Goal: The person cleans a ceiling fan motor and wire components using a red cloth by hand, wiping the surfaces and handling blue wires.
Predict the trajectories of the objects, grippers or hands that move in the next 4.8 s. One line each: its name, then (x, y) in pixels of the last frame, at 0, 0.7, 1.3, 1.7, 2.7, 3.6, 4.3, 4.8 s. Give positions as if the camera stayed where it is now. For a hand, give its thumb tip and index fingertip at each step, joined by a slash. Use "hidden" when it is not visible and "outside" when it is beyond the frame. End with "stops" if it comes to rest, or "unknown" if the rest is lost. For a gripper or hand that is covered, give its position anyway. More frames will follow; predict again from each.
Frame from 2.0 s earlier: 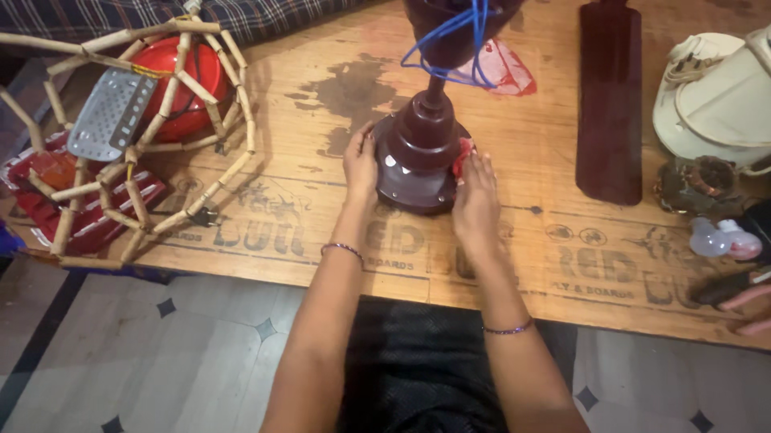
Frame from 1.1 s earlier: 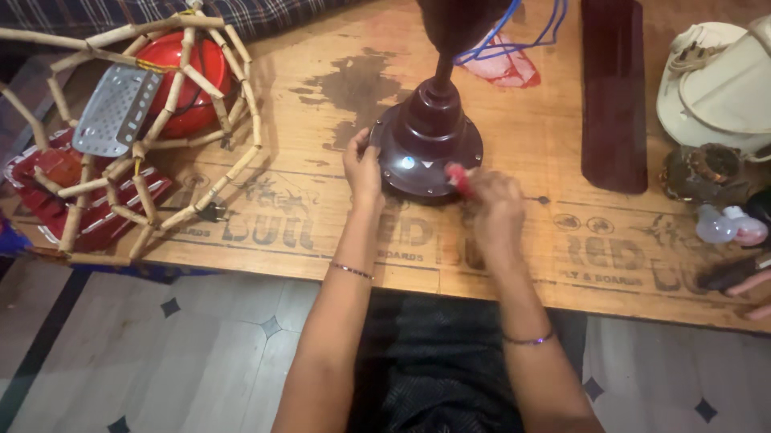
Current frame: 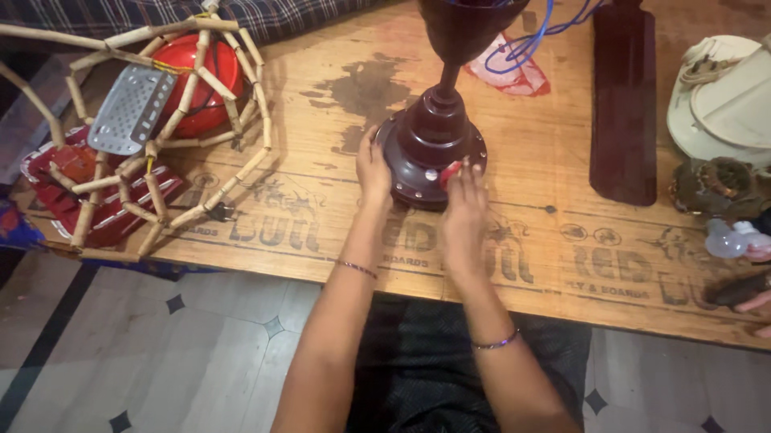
maroon ceiling fan motor with downrod: (441, 106) (440, 105) (442, 111) (440, 110) (442, 108) (429, 107) (422, 108) (438, 96)
red cloth: (451, 174) (472, 185) (393, 184) (445, 192) (408, 183) (415, 181) (388, 130) (436, 120)
left hand: (379, 140)/(382, 125) (371, 158)/(370, 151) (379, 153)/(373, 133) (376, 149)/(371, 132) (417, 189)/(408, 162) (431, 218)/(428, 183) (396, 138)/(391, 116) (456, 115)/(424, 71)
right hand: (458, 197)/(458, 168) (485, 201)/(475, 178) (402, 213)/(390, 183) (457, 210)/(444, 188) (459, 182)/(443, 166) (460, 153)/(461, 133) (456, 156)/(459, 138) (475, 116)/(481, 97)

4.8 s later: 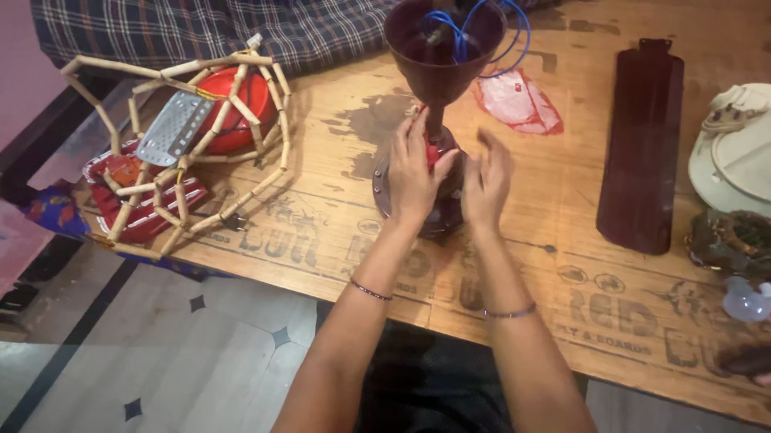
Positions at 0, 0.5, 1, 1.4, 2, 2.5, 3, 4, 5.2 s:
red cloth: (432, 154) (405, 133) (398, 148) (407, 137) (401, 166) (436, 183) (471, 154) (452, 136) (453, 185)
left hand: (453, 150)/(421, 109) (421, 160)/(401, 132) (425, 174)/(397, 147) (391, 116)/(423, 127) (424, 206)/(421, 174) (446, 199)/(435, 184) (432, 107)/(433, 94) (446, 122)/(436, 103) (430, 118)/(432, 117)
right hand: (474, 151)/(482, 131) (421, 110)/(419, 109) (424, 115)/(416, 126) (427, 111)/(425, 113) (429, 111)/(430, 112) (435, 182)/(444, 153) (469, 154)/(492, 132) (454, 144)/(450, 132) (464, 185)/(470, 163)

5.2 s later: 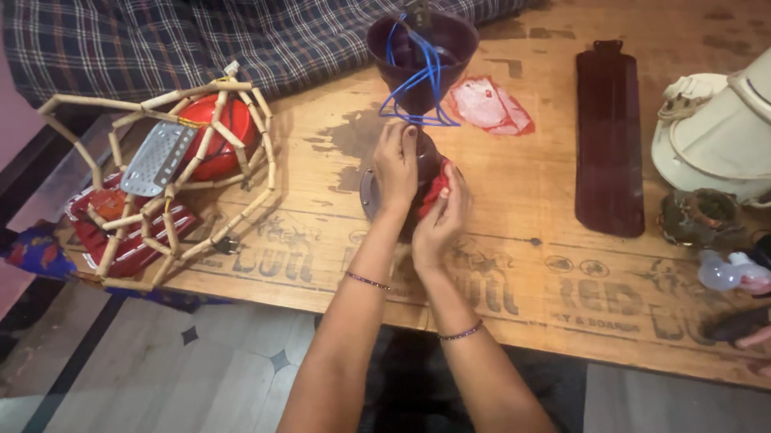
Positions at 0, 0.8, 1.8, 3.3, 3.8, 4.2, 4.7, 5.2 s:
red cloth: (436, 188) (447, 167) hidden (454, 176) (470, 186) (457, 176) (462, 134) (429, 134)
left hand: (409, 126)/(410, 125) (425, 131)/(417, 127) (425, 132)/(422, 128) (423, 119)/(409, 107) (440, 163)/(391, 118) (438, 163)/(399, 124) (431, 144)/(401, 109) (434, 143)/(427, 110)
right hand: (446, 187)/(450, 165) (430, 129)/(427, 135) (440, 140)/(425, 136) (462, 188)/(456, 168) (472, 190)/(474, 173) (451, 201)/(452, 180) (473, 131)/(470, 113) (427, 121)/(423, 109)

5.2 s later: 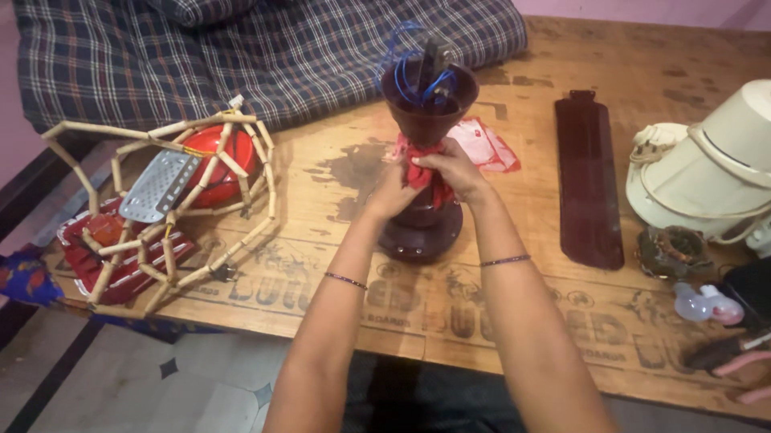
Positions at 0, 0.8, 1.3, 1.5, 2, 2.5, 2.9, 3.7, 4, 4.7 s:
maroon ceiling fan motor with downrod: (424, 180) (416, 159) (419, 154) (427, 163) (423, 169) (418, 161) (430, 172) (425, 172) (425, 169) (427, 179)
red cloth: (422, 168) (472, 133) (493, 81) (454, 46) (481, 64) (480, 88) (458, 51) (489, 128) (501, 137) (582, 122)
blue wires: (413, 70) (413, 70) (413, 70) (413, 70) (413, 70) (413, 70) (413, 70) (413, 70) (470, 120) (537, 126)
left hand: (427, 177)/(420, 147) (385, 130)/(388, 107) (398, 131)/(407, 98) (394, 135)/(416, 118) (396, 127)/(391, 110) (398, 126)/(415, 115) (392, 119)/(435, 125) (391, 117)/(425, 117) (392, 118)/(414, 106) (478, 57)/(470, 29)
right hand: (420, 157)/(416, 146) (459, 131)/(495, 114) (491, 94)/(481, 78) (476, 52)/(450, 40) (488, 79)/(475, 62) (490, 90)/(484, 72) (469, 55)/(448, 54) (514, 86)/(497, 84) (469, 123)/(482, 117) (629, 60)/(604, 74)

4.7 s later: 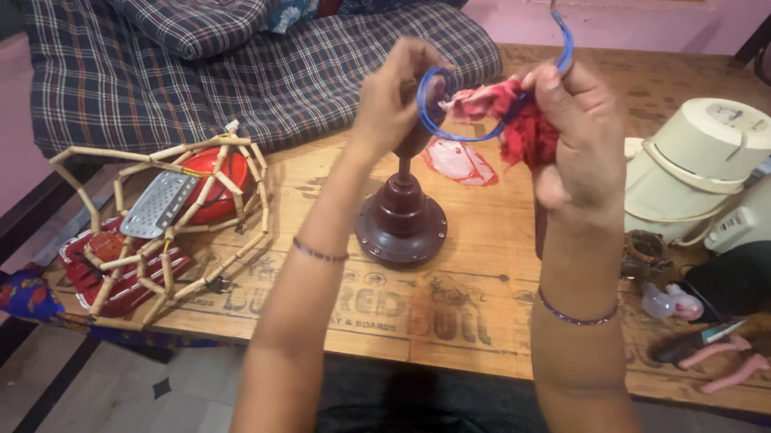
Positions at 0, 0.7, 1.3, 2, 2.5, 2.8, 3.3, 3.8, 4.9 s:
red cloth: (520, 124) (506, 67) (488, 72) (442, 47) (419, 85) (403, 111) (434, 147) (468, 96) hidden
blue wires: (470, 120) (449, 86) (430, 75) (417, 94) (359, 126) (392, 138) (403, 130) (432, 89) (408, 104)
left hand: (440, 78)/(432, 55) (415, 71)/(448, 57) (370, 82)/(377, 80) (404, 144)/(407, 118) (362, 141)/(370, 123) (366, 82)/(370, 64) (418, 88)/(410, 76) (423, 105)/(418, 80) (394, 80)/(395, 65)
right hand: (549, 72)/(533, 85) (520, 11)/(513, 33) (490, 14)/(489, 34) (443, 30)/(437, 22) (374, 116)/(376, 109) (409, 146)/(403, 140) (444, 177)/(435, 169) (463, 65)/(461, 64) (454, 79)/(455, 67)

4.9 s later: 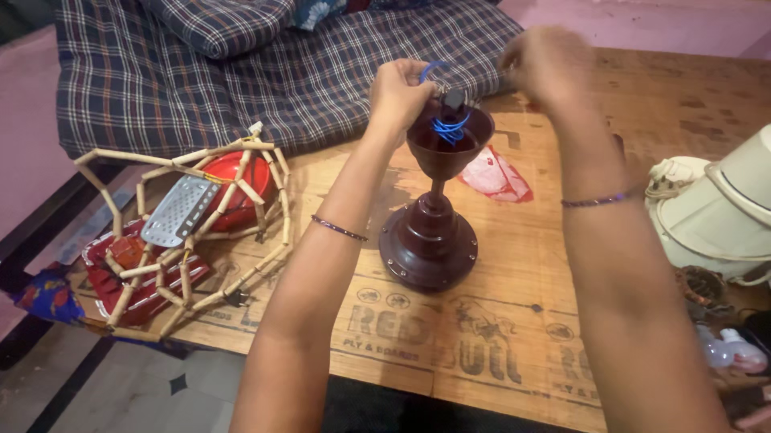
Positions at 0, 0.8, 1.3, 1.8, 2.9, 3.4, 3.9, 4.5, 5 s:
red cloth: hidden (474, 129) (475, 135) (494, 144) (523, 136) (497, 190) (486, 190) (473, 194) (482, 196)
blue wires: (448, 123) (436, 122) (443, 129) (444, 134) (446, 124) (434, 123) (426, 135) stops
left hand: (431, 90)/(433, 73) (404, 109)/(395, 99) (421, 143)/(423, 141) (425, 137)/(430, 138) (446, 141)/(417, 121) (433, 139)/(413, 111) (433, 154)/(423, 128) (412, 134)/(421, 113) (426, 150)/(414, 119)
right hand: (498, 90)/(499, 76) (459, 100)/(437, 85) (449, 111)/(437, 89) (460, 139)/(454, 121) (495, 123)/(495, 112) (487, 165)/(446, 123) (474, 182)/(441, 141) (464, 183)/(443, 136) (479, 173)/(455, 126)

